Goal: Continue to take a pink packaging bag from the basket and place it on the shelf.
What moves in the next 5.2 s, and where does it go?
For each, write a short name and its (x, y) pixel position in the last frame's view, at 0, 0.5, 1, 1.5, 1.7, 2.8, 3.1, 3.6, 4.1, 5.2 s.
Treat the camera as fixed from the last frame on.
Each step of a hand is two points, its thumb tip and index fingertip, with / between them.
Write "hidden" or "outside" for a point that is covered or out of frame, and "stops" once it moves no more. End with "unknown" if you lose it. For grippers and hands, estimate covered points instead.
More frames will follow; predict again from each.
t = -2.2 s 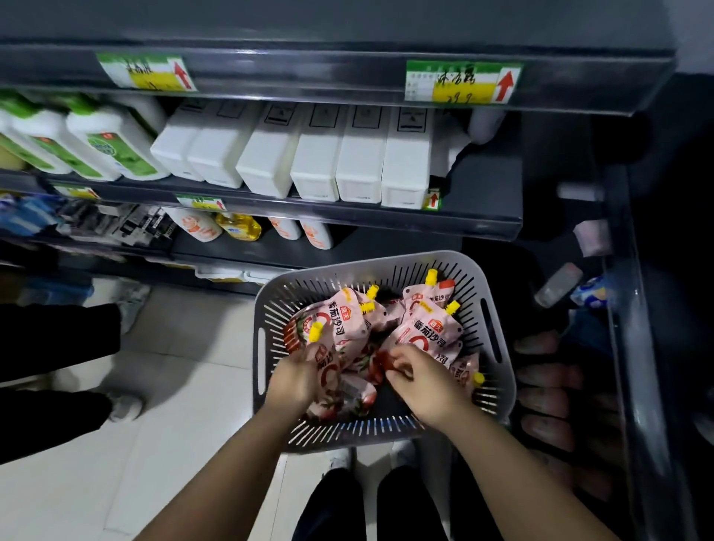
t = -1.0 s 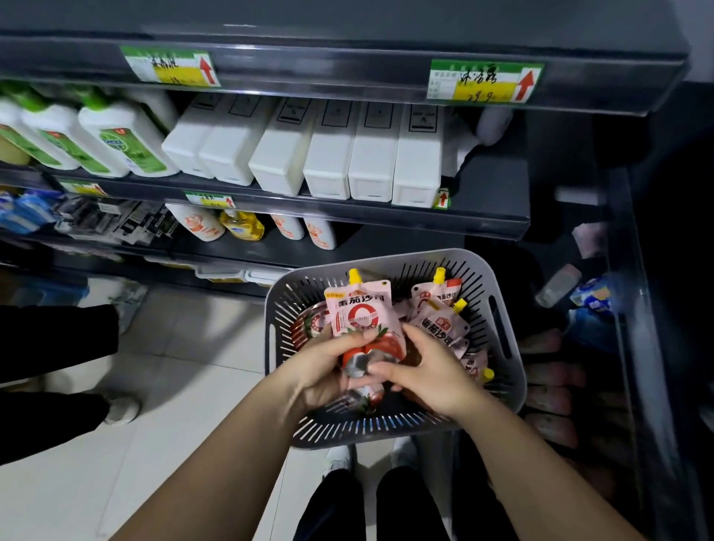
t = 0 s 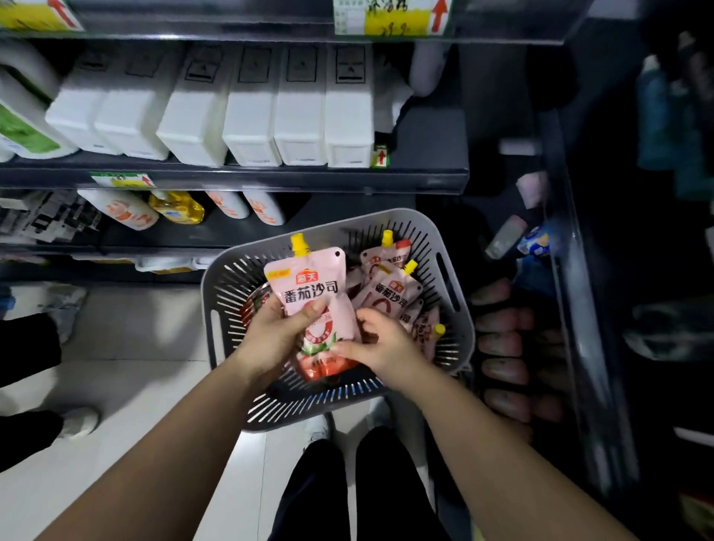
pink ketchup pouch with yellow cap: (315, 313) (308, 310) (303, 313) (281, 309) (259, 296) hidden hidden hidden hidden hidden
pink ketchup pouch with yellow cap: (386, 297) (381, 303) (378, 305) (370, 291) (372, 283) hidden hidden hidden hidden hidden
left hand: (326, 304)/(325, 290) (322, 302)/(320, 288) (313, 317)/(311, 295) (290, 310)/(290, 287) (268, 296)/(272, 274) unknown
right hand: (330, 344)/(335, 322) (377, 304)/(384, 311) (370, 319)/(380, 316) (360, 284)/(361, 287) (353, 297)/(357, 273) unknown

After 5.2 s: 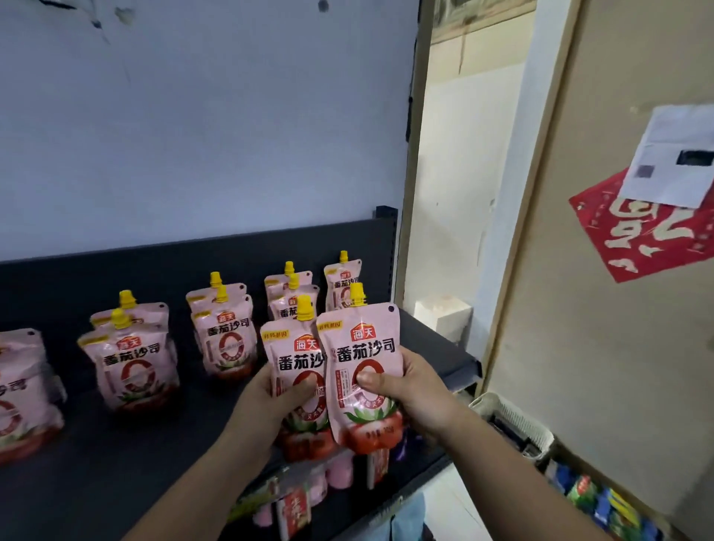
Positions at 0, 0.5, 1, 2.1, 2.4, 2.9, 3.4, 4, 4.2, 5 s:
pink ketchup pouch with yellow cap: (301, 386) (326, 327) (324, 302) (383, 304) (396, 308) (392, 310) (385, 312) stops
pink ketchup pouch with yellow cap: (364, 377) (367, 327) (362, 304) (373, 280) stops
left hand: (316, 386)/(311, 363) (336, 339)/(326, 327) (320, 315)/(307, 306) (371, 314)/(359, 307) (387, 325)/(377, 314) (382, 346)/(371, 330) (378, 343)/(368, 331) (375, 348)/(362, 331) (375, 347)/(364, 331) (296, 418)/(261, 393)
right hand: (354, 379)/(352, 358) (357, 337)/(352, 325) (351, 316)/(352, 304) (388, 289)/(389, 283) (383, 288)/(378, 292) (394, 285)/(380, 297) (381, 337)/(378, 322) (381, 335)/(376, 325) (380, 335)/(376, 325) (346, 372)/(337, 363)

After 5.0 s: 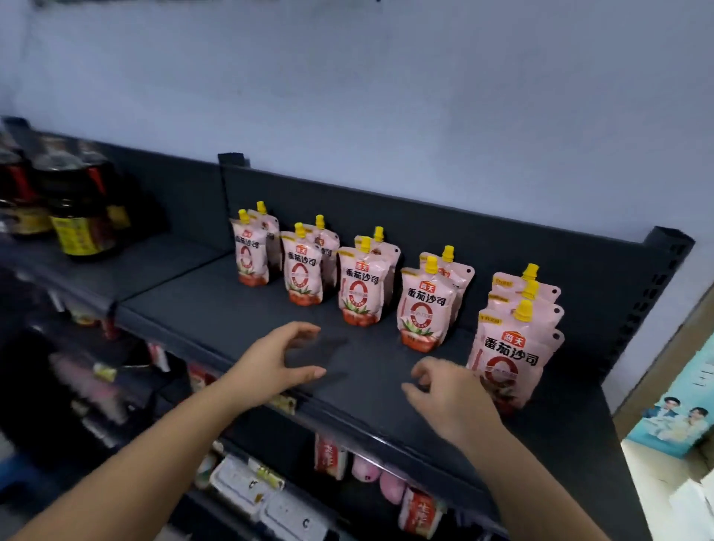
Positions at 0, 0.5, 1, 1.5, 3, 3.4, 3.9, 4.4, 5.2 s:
left hand: (324, 373)/(320, 332) outside outside outside outside outside outside outside outside
right hand: (403, 381)/(411, 370) (37, 364)/(65, 338) outside outside outside outside outside outside outside

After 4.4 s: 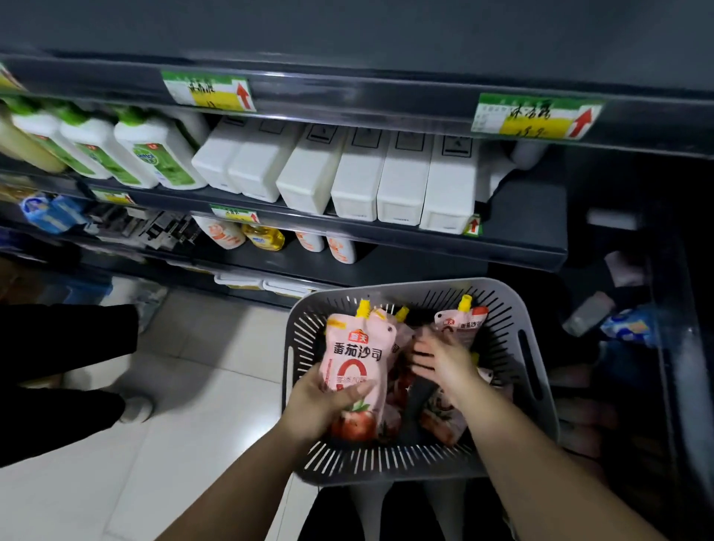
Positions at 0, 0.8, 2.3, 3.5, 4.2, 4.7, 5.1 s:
pink ketchup pouch with yellow cap: (355, 376) (331, 346) (326, 309) outside hidden hidden hidden
pink ketchup pouch with yellow cap: (398, 339) (383, 341) (422, 339) hidden hidden hidden hidden
left hand: (370, 393)/(361, 374) (343, 356)/(337, 341) (334, 325)/(334, 305) outside/(683, 481) unknown
right hand: (420, 331)/(416, 334) (383, 349)/(394, 357) (406, 344)/(406, 324) unknown

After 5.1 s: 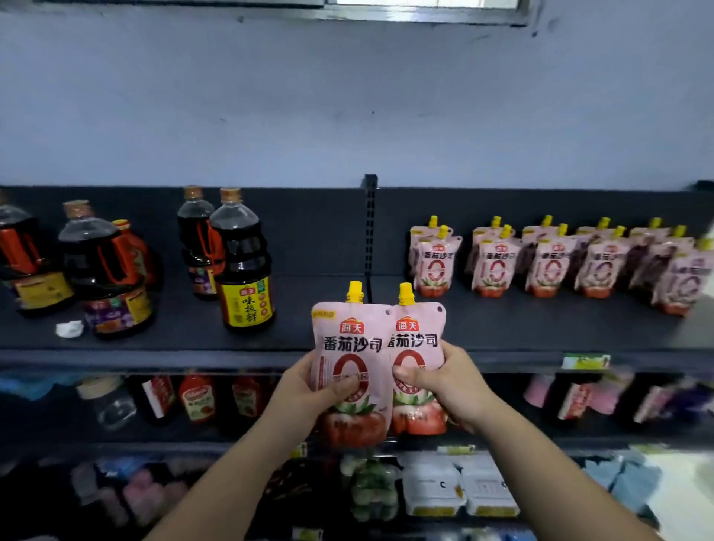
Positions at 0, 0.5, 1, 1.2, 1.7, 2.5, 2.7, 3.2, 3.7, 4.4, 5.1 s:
pink ketchup pouch with yellow cap: (353, 374) (540, 344) (673, 337) (649, 312) (576, 273) (557, 283) (568, 280) stops
pink ketchup pouch with yellow cap: (415, 368) (672, 368) outside outside (656, 281) (627, 284) (629, 284) (641, 279) (705, 239) outside (647, 279)
left hand: (357, 384)/(353, 359) (548, 356)/(537, 335) (689, 348)/(657, 330) (671, 321)/(630, 304) (590, 281)/(566, 267) (566, 305)/(545, 283) (576, 298)/(546, 275) (621, 255)/(599, 248) (705, 262)/(678, 260) outside/(693, 258) (640, 312)/(612, 285)
right hand: (394, 377)/(394, 353) (629, 370)/(625, 345) outside outside/(713, 317) (630, 288)/(629, 277) (611, 311)/(606, 290) (615, 309)/(609, 290) (625, 304)/(617, 291) (705, 241)/(673, 248) outside/(711, 254) (637, 297)/(635, 290)

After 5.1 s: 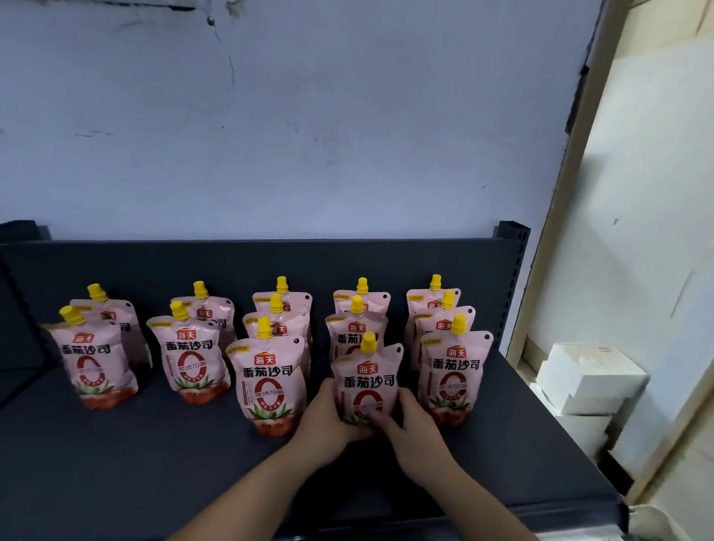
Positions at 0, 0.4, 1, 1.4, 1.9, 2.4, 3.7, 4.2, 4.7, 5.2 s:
left hand: (373, 434)/(354, 383) (374, 427)/(356, 379) (366, 422)/(348, 380) (360, 422)/(343, 383) (359, 432)/(329, 390) (291, 483)/(283, 452) unknown
right hand: (367, 412)/(373, 396) (371, 340)/(375, 352) (375, 406)/(378, 394) (373, 403)/(378, 394) (378, 412)/(386, 398) (345, 485)/(356, 428) unknown

